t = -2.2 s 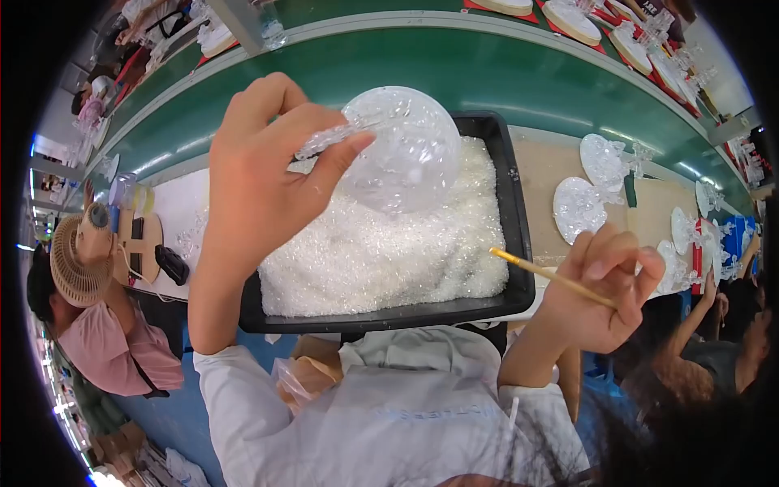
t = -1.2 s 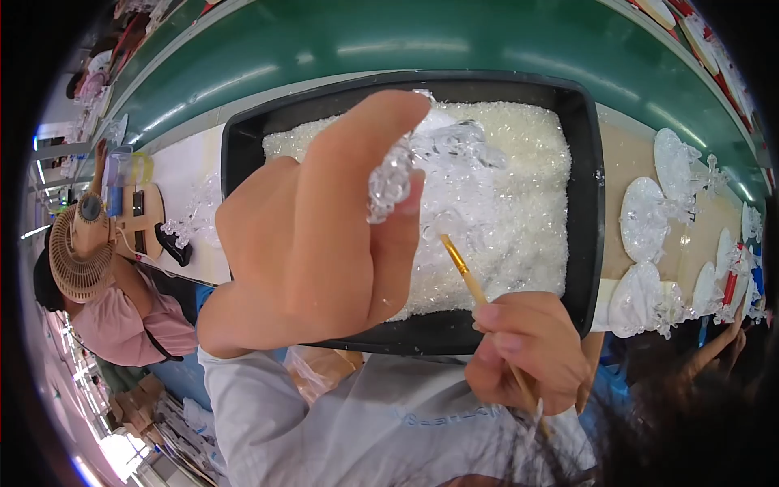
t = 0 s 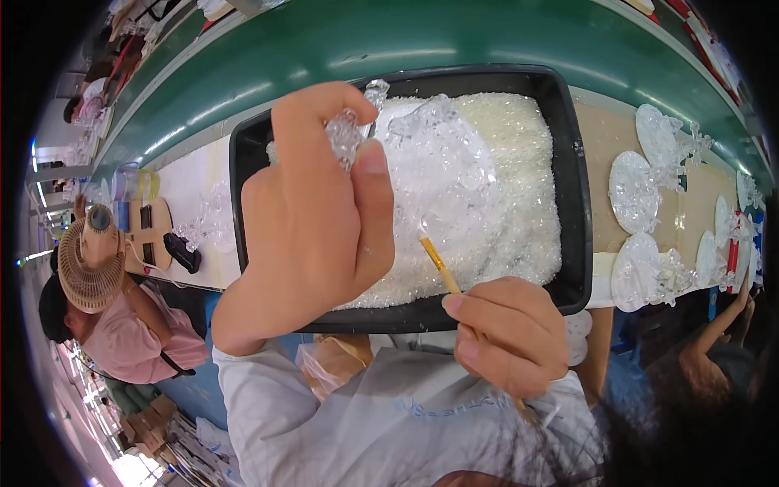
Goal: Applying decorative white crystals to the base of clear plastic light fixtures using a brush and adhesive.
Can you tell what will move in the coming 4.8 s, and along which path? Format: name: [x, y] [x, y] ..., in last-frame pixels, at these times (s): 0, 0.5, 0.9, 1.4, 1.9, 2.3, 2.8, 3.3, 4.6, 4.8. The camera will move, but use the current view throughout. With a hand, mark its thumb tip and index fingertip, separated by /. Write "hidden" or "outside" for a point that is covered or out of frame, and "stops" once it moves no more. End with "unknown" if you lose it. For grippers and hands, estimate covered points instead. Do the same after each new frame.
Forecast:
thin wooden brush with gold ferrule: [475, 326] [464, 334] [464, 328] [452, 326] [453, 318] [450, 314] [442, 302] [535, 332] [530, 332] [516, 323]
clear plastic cross ornament on round base: [420, 177] [417, 195] [415, 196] [408, 206] [420, 197] [425, 194] [431, 190] [431, 178] [426, 183] [422, 181]
left hand: [363, 160]/[347, 137] [364, 138]/[358, 98] [360, 133]/[356, 91] [358, 130]/[348, 92] [386, 148]/[359, 113] [401, 153]/[381, 128] [379, 157]/[375, 133] [338, 163]/[320, 134] [327, 166]/[315, 133] [334, 158]/[324, 134]
right hand: [461, 317]/[474, 336] [449, 322]/[462, 339] [453, 316]/[468, 335] [445, 312]/[457, 331] [447, 307]/[444, 322] [445, 304]/[435, 317] [432, 302]/[432, 306] [506, 370]/[543, 356] [512, 341]/[536, 346] [489, 345]/[525, 337]

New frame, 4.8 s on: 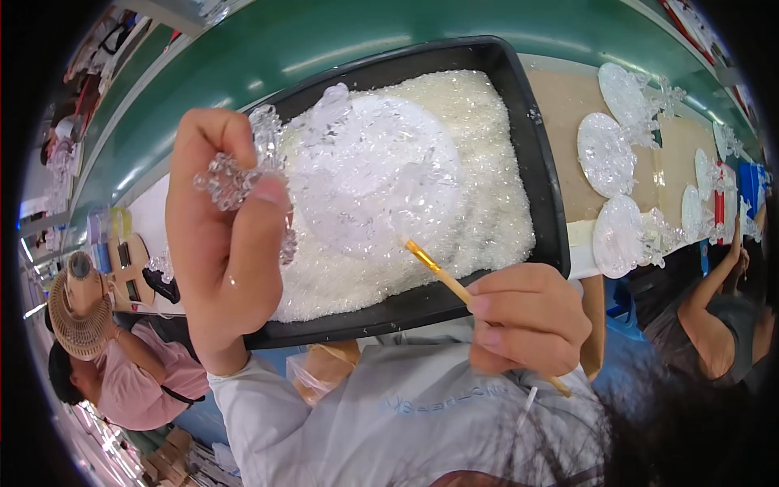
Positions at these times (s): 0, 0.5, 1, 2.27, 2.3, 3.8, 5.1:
thin wooden brush with gold ferrule: [486, 314] [460, 317] [455, 327] [477, 334] [473, 333] [501, 298] [478, 295]
clear plastic cross ornament on round base: [355, 180] [346, 178] [360, 184] [369, 194] [366, 194] [369, 205] [352, 228]
left hand: [261, 175]/[247, 153] [279, 195]/[265, 171] [276, 218]/[257, 196] [293, 244]/[268, 228] [295, 247]/[270, 230] [315, 255]/[318, 215] [318, 255]/[299, 191]
right hand: [460, 340]/[497, 328] [438, 333]/[459, 329] [447, 339]/[457, 340] [455, 347]/[473, 341] [448, 345]/[466, 338] [488, 304]/[492, 307] [443, 291]/[469, 285]

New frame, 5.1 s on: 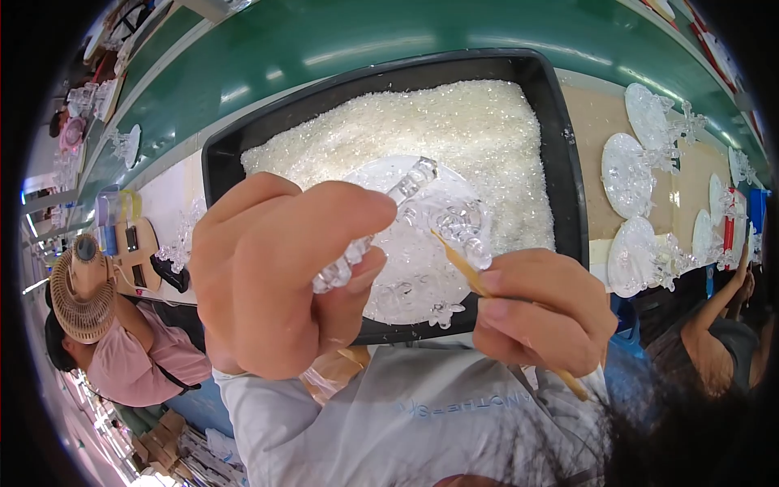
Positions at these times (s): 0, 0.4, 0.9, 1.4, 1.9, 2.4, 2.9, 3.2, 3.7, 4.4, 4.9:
thin wooden brush with gold ferrule: [509, 310] [512, 313] [524, 311] [515, 333] [520, 337] [521, 345] [536, 347] [541, 339] [539, 338] [546, 342] [565, 331]
clear plastic cross ornament on round base: [404, 241] [402, 245] [412, 239] [405, 236] [405, 227] [396, 226] [388, 228] [386, 222] [373, 229] [398, 246] [392, 270]
left hand: [364, 266]/[350, 198] [359, 270]/[342, 205] [355, 240]/[320, 180] [337, 253]/[309, 189] [313, 228]/[293, 186] [287, 248]/[260, 192] [249, 233]/[222, 178] [239, 222]/[215, 160] [201, 242]/[180, 180] [270, 316]/[239, 243] [278, 348]/[237, 299]
right hand: [472, 304]/[505, 302] [472, 314]/[510, 314] [481, 326]/[520, 309] [476, 355]/[522, 342] [499, 341]/[525, 349] [504, 357]/[523, 360] [507, 361]/[535, 359] [515, 357]/[543, 353] [508, 362]/[537, 348] [513, 386]/[547, 356] [545, 350]/[564, 338]

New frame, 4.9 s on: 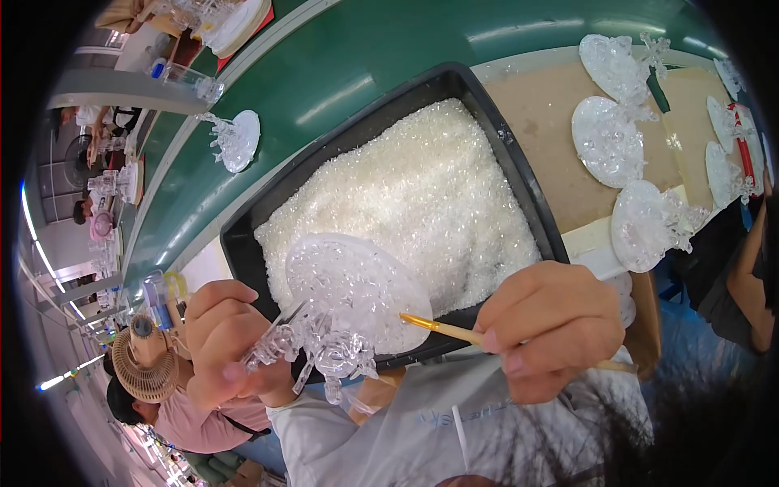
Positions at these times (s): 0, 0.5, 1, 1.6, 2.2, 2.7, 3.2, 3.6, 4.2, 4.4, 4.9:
thin wooden brush with gold ferrule: [514, 345] [518, 338] [521, 339] [511, 339] [519, 335] [499, 340] [493, 343] [492, 347] [475, 354] [482, 352] [465, 344]
clear plastic cross ornament on round base: [341, 317] [346, 327] [348, 325] [344, 324] [348, 326] [355, 333] [363, 343] [363, 351] [369, 355] [371, 356] [376, 355]
left hand: [266, 378]/[237, 351] [287, 371]/[246, 358] [283, 377]/[241, 363] [291, 359]/[248, 361] [290, 360]/[253, 368] [310, 379]/[284, 384] [313, 376]/[304, 395] [320, 374]/[309, 386] [309, 358]/[294, 358] [312, 363]/[296, 361] [329, 377]/[318, 376]
right hand: [498, 364]/[507, 353] [495, 357]/[503, 342] [498, 369]/[522, 348] [488, 353]/[499, 345] [493, 359]/[515, 345] [478, 358]/[492, 347] [478, 354]/[477, 345] [474, 371]/[478, 349] [462, 383]/[465, 361] [463, 380]/[468, 359] [454, 363]/[453, 350]

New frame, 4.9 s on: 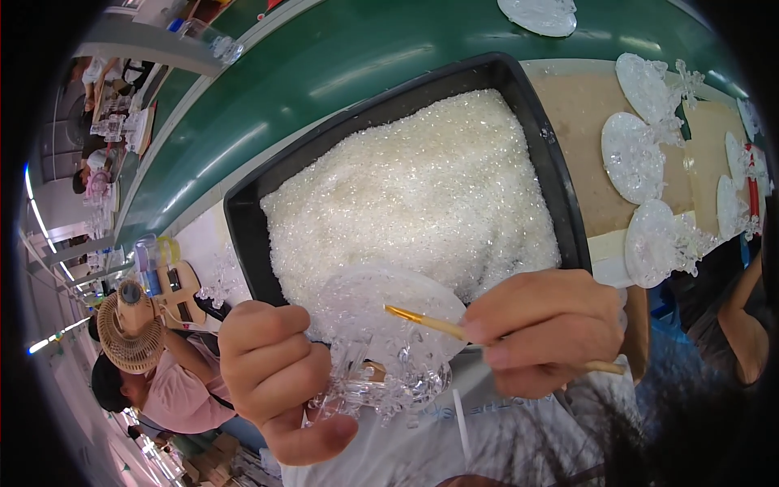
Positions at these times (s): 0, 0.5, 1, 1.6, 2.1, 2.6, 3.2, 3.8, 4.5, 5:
thin wooden brush with gold ferrule: [499, 341] [632, 303] [554, 307] [570, 311] [544, 294] [432, 322] [496, 273] [435, 330] [458, 331] [435, 334]
clear plastic cross ornament on round base: [386, 343] [367, 174] outside stops
clear plastic cross ornament on round base: [538, 10] [538, 10] [538, 10] outside [295, 226] [324, 228] [354, 220] [350, 220] [357, 223] [368, 223]
left hand: [345, 367]/[335, 365] [181, 125]/[189, 95] outside outside [226, 230]/[211, 204] [278, 246]/[262, 215] [301, 230]/[293, 224] [317, 204]/[280, 206] [324, 198]/[306, 207] [343, 237]/[351, 214]
right hand: [483, 359]/[491, 347] [638, 314]/[646, 307] [538, 310]/[550, 307] [553, 312]/[560, 307] [531, 297]/[527, 276] [442, 333]/[405, 318] [489, 287]/[471, 269] [439, 325]/[413, 307] [464, 335]/[438, 318] [439, 327]/[413, 315]

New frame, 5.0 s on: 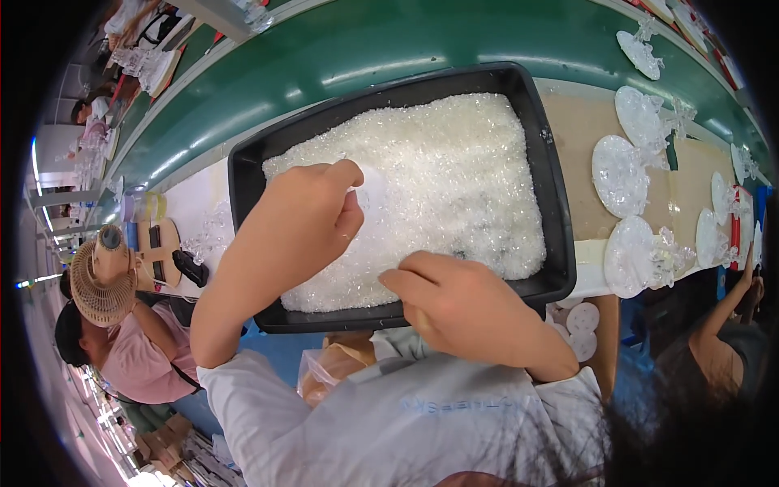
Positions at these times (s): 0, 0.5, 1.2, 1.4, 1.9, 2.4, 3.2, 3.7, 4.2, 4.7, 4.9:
thin wooden brush with gold ferrule: [420, 310] [469, 289] [439, 289] [433, 286] [422, 296] [420, 326] [417, 190] [418, 180] [440, 175] [479, 167] [458, 200]
clear plastic cross ornament on round base: [366, 198] [362, 205] [349, 197] [349, 197] [343, 201] [345, 200] [328, 215] [349, 188] [337, 197] [339, 165] [335, 168]
left hand: [345, 200]/[357, 179] [328, 238]/[367, 192] [305, 239]/[339, 205] [315, 221]/[301, 179] [307, 208]/[308, 164] [314, 200]/[311, 152] [326, 267]/[334, 240] [328, 256]/[342, 225] [298, 240]/[303, 221] [260, 191]/[249, 166] [245, 185]/[233, 159]
right hand: [424, 304]/[400, 288] [456, 288]/[438, 267] [441, 294]/[421, 276] [439, 290]/[418, 269] [422, 307]/[399, 291] [415, 326]/[385, 316] [449, 173]/[408, 137] [428, 148]/[383, 114] [451, 150]/[400, 88] [454, 143]/[408, 68] [428, 187]/[366, 126]

